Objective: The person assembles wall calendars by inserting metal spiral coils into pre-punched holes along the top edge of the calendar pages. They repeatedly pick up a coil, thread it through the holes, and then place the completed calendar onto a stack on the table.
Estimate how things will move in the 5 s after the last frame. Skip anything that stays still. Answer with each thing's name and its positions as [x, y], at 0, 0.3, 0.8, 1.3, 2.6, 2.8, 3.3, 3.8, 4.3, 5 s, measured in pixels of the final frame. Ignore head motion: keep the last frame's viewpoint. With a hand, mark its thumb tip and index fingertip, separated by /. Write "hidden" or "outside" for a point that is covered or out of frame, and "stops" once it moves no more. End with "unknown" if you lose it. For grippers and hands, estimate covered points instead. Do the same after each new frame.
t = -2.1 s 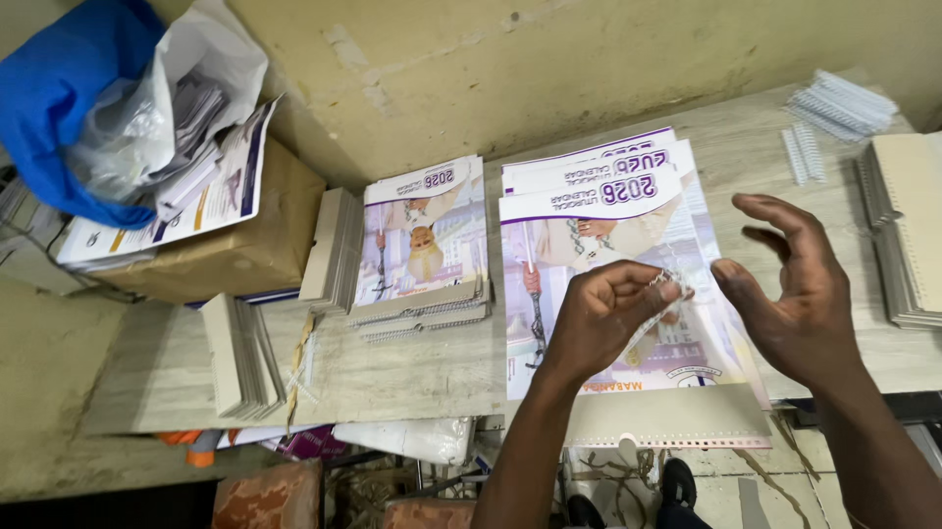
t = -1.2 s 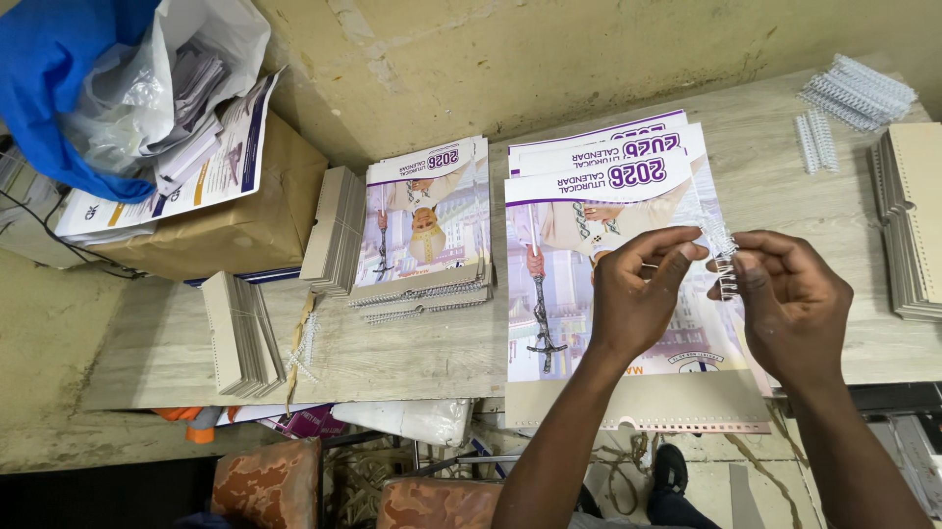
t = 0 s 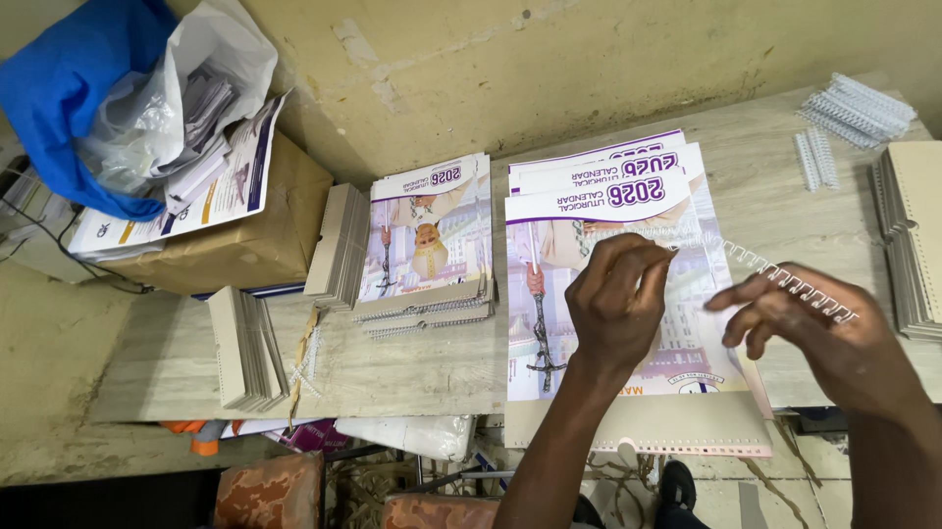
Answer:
white wire binding coil: [670, 242] [691, 240] [651, 232] [688, 254] [695, 267] [702, 270] [668, 289] [659, 286] [704, 418] [659, 494]
white wire binding coil: hidden hidden hidden hidden [736, 272] [740, 265] [751, 293] [813, 293] [842, 332] [842, 332]
white wire binding coil: [787, 281] [795, 303] [804, 330] [811, 350] [791, 232] stops
white wire binding coil: hidden [711, 236] [730, 221] [768, 277] hidden hidden hidden hidden hidden hidden
left hand: [657, 256]/[665, 260] [684, 258]/[680, 259] [653, 240]/[647, 229] [691, 272]/[689, 259] [701, 277]/[700, 264] [702, 282]/[705, 274] [697, 283]/[691, 270] [668, 303]/[663, 293] [663, 441]/[660, 412] [509, 439]/[523, 438]
right hand: [764, 312]/[740, 319] [709, 289]/[732, 243] [743, 247]/[758, 217] [793, 351]/[852, 331] [748, 291]/[724, 288] [747, 285]/[736, 277] [729, 302]/[740, 288] [803, 297]/[814, 301] [706, 458]/[692, 453] [629, 505]/[628, 523]

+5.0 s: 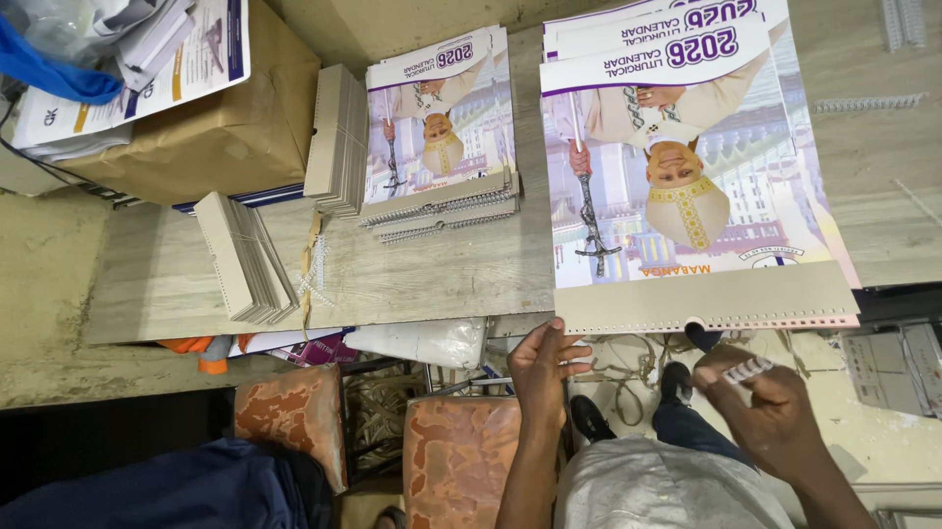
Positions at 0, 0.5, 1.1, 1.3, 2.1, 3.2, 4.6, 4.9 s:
punched cardboard strip: [699, 298] [675, 305] [706, 309] [704, 308] [702, 301] [695, 302] [687, 305] [687, 303]
white wire binding coil: [736, 373] [678, 305] [618, 342] [620, 337] [625, 333] [606, 331] stops
white wire binding coil: [918, 203] [918, 203] [918, 203] [918, 203] [918, 203] [918, 203] [759, 334] [766, 341]
left hand: [560, 330]/[569, 331] [560, 330]/[571, 331] [562, 330]/[574, 334] [561, 328]/[573, 332] [575, 341]/[579, 327] [601, 331]/[576, 347] [695, 322]/[705, 344] [715, 333]/[713, 338]
right hand: [703, 386]/[698, 403] [696, 332]/[696, 291] [599, 355]/[591, 388] [586, 349]/[588, 398] [587, 347]/[604, 383] [666, 312]/[657, 379] [737, 342]/[719, 373] [736, 344]/[737, 334]

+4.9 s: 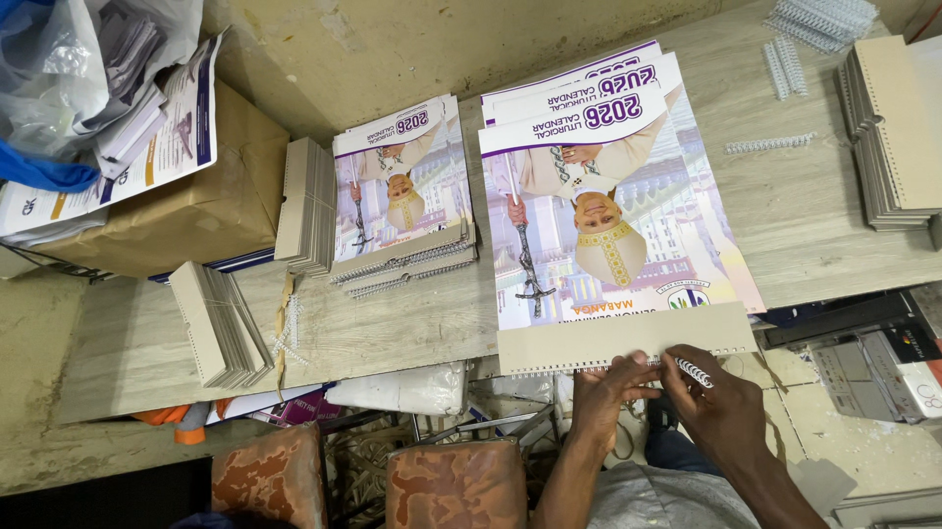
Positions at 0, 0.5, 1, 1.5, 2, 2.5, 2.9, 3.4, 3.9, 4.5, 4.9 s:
2026 liturgical calendar: [603, 223] [600, 226] [598, 221] [603, 221] [613, 228] [650, 195] [624, 226] [464, 215] [381, 187] [395, 184] [395, 184]
punched cardboard strip: [627, 339] [621, 338] [618, 337] [622, 337] [628, 329] [611, 268] [643, 336] [483, 345] [379, 241] [396, 245] [396, 245]
2026 liturgical calendar: hidden hidden hidden hidden hidden [563, 205] [563, 205] [563, 205] [563, 205] [579, 188] [576, 187]
white wire binding coil: [556, 369] [557, 369] [553, 365] [555, 367] [544, 365] [557, 364] [567, 364] [417, 380] [341, 262] [363, 268] [363, 268]
white wire binding coil: [692, 370] [696, 354] [689, 349] [696, 349] [690, 342] [601, 280] [722, 354] [546, 361] [418, 249] [431, 245] [431, 245]
left hand: [650, 366]/[652, 371] [647, 368]/[655, 381] [647, 358]/[652, 370] [645, 364]/[650, 373] [631, 357]/[643, 357] [579, 334]/[576, 360] [642, 357]/[659, 394] [397, 369]/[382, 387] [329, 244]/[320, 266] [585, 353]/[594, 294] [542, 279]/[550, 273]
right hand: [671, 375]/[671, 365] [667, 362]/[660, 382] [730, 340]/[711, 351] [711, 358]/[701, 365] [672, 360]/[677, 368] [588, 313]/[609, 320] [697, 353]/[678, 390] [535, 360]/[517, 411] [399, 244]/[404, 249] [470, 356]/[474, 356] [657, 398]/[635, 414]

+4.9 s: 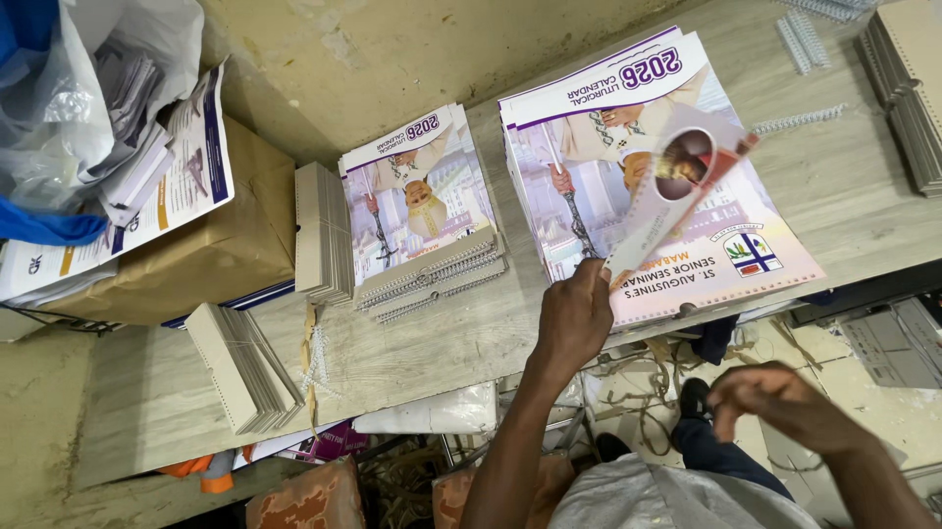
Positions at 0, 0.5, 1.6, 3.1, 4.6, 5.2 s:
2026 liturgical calendar: [648, 184] [680, 209] [672, 223] [669, 214] [675, 207] [665, 208]
punched cardboard strip: [916, 73] outside [758, 300] [716, 354] [713, 352] [693, 355]
tangled white wire coils: hidden hidden hidden outside [862, 85] [810, 155]
left hand: [604, 284]/[609, 277] [645, 372]/[653, 349] [608, 394]/[622, 398] [596, 395]/[601, 394] [598, 388]/[593, 384] [579, 385]/[572, 388]
right hand: [740, 398]/[714, 417] outside outside/[883, 298] outside [818, 53]/[847, 69] [856, 158]/[854, 166]

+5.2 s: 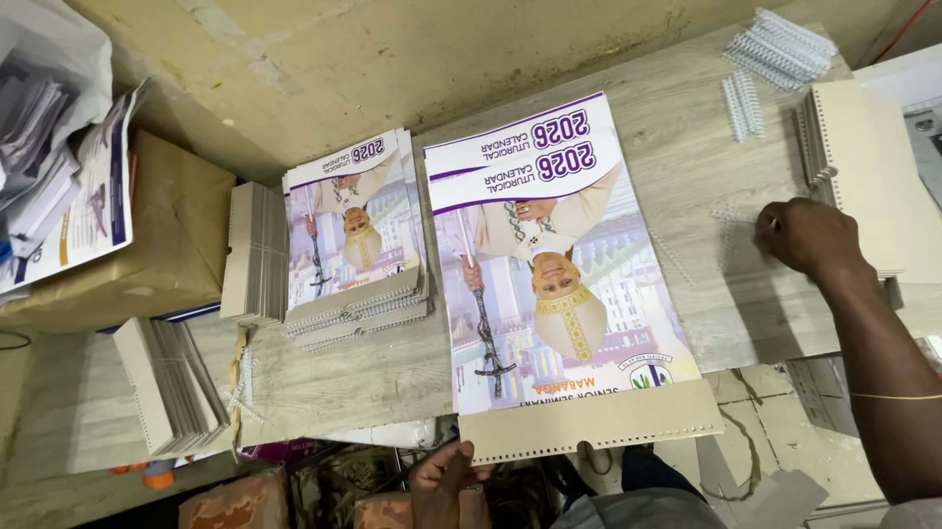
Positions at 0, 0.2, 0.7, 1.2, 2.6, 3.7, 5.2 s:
2026 liturgical calendar: [559, 289] [555, 289] [542, 301] [519, 321] [528, 305] stops
white wire binding coil: [673, 260] [666, 262] [539, 436] [494, 454] [518, 447] [505, 453] [506, 456]
white wire binding coil: hidden hidden hidden hidden hidden [690, 236] [630, 444]
left hand: [468, 451]/[470, 445] [467, 451]/[473, 446] [472, 449]/[481, 440] [476, 461]/[484, 450] [517, 454]/[522, 462] [513, 452]/[533, 468] [571, 436]/[598, 447]
right hand: [769, 241]/[769, 247] [667, 266]/[693, 260] [541, 466]/[500, 457] [519, 481]/[496, 464] outside [721, 241]/[709, 233] [642, 458]/[610, 444]

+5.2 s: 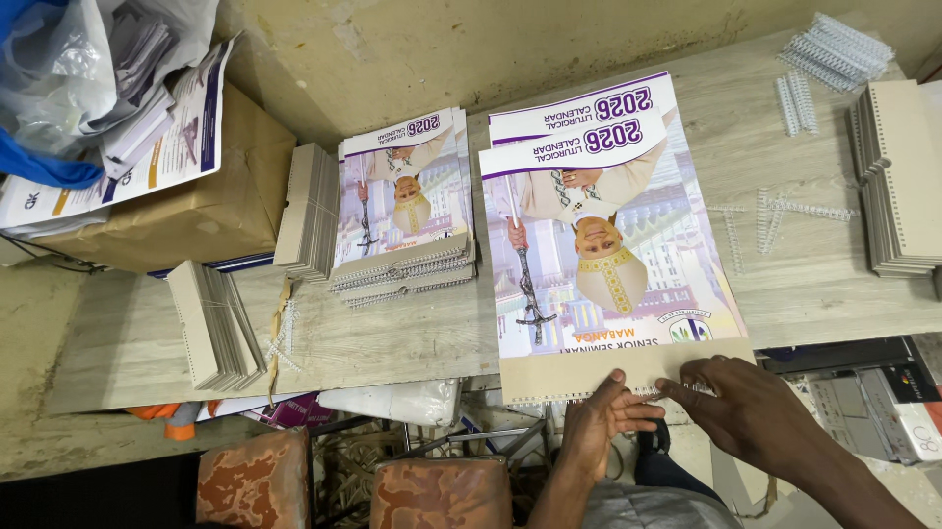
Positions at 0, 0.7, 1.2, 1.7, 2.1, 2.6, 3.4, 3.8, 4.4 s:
2026 liturgical calendar: [601, 253] [604, 252] [603, 243] [598, 244] [489, 248] [364, 197] [382, 199] stops
punched cardboard strip: [626, 370] [628, 367] [615, 360] [618, 358] [512, 370] [366, 252] [383, 257] stops
2026 liturgical calendar: hidden hidden hidden hidden [642, 212] [642, 212] [626, 207] stops
white wire binding coil: [556, 400] [564, 395] [550, 387] [553, 385] [448, 398] [324, 273] [347, 279] stops
white wire binding coil: [684, 388] [702, 381] [681, 375] [689, 373] [578, 386] [414, 263] stops
left hand: [624, 382]/[645, 400] [653, 393]/[656, 404] [641, 389]/[636, 402] [638, 388]/[635, 413] [438, 388]/[438, 415] [329, 251]/[317, 269] [567, 348]/[568, 330] [573, 343]/[548, 347] [561, 348]/[549, 337]
right hand: [691, 409]/[663, 390] [690, 387]/[680, 402] [738, 374]/[726, 386] [685, 372]/[672, 406] [581, 385]/[567, 427] [409, 252]/[418, 261] [483, 403]/[466, 398] [550, 422]/[537, 423] [690, 191]/[694, 204]

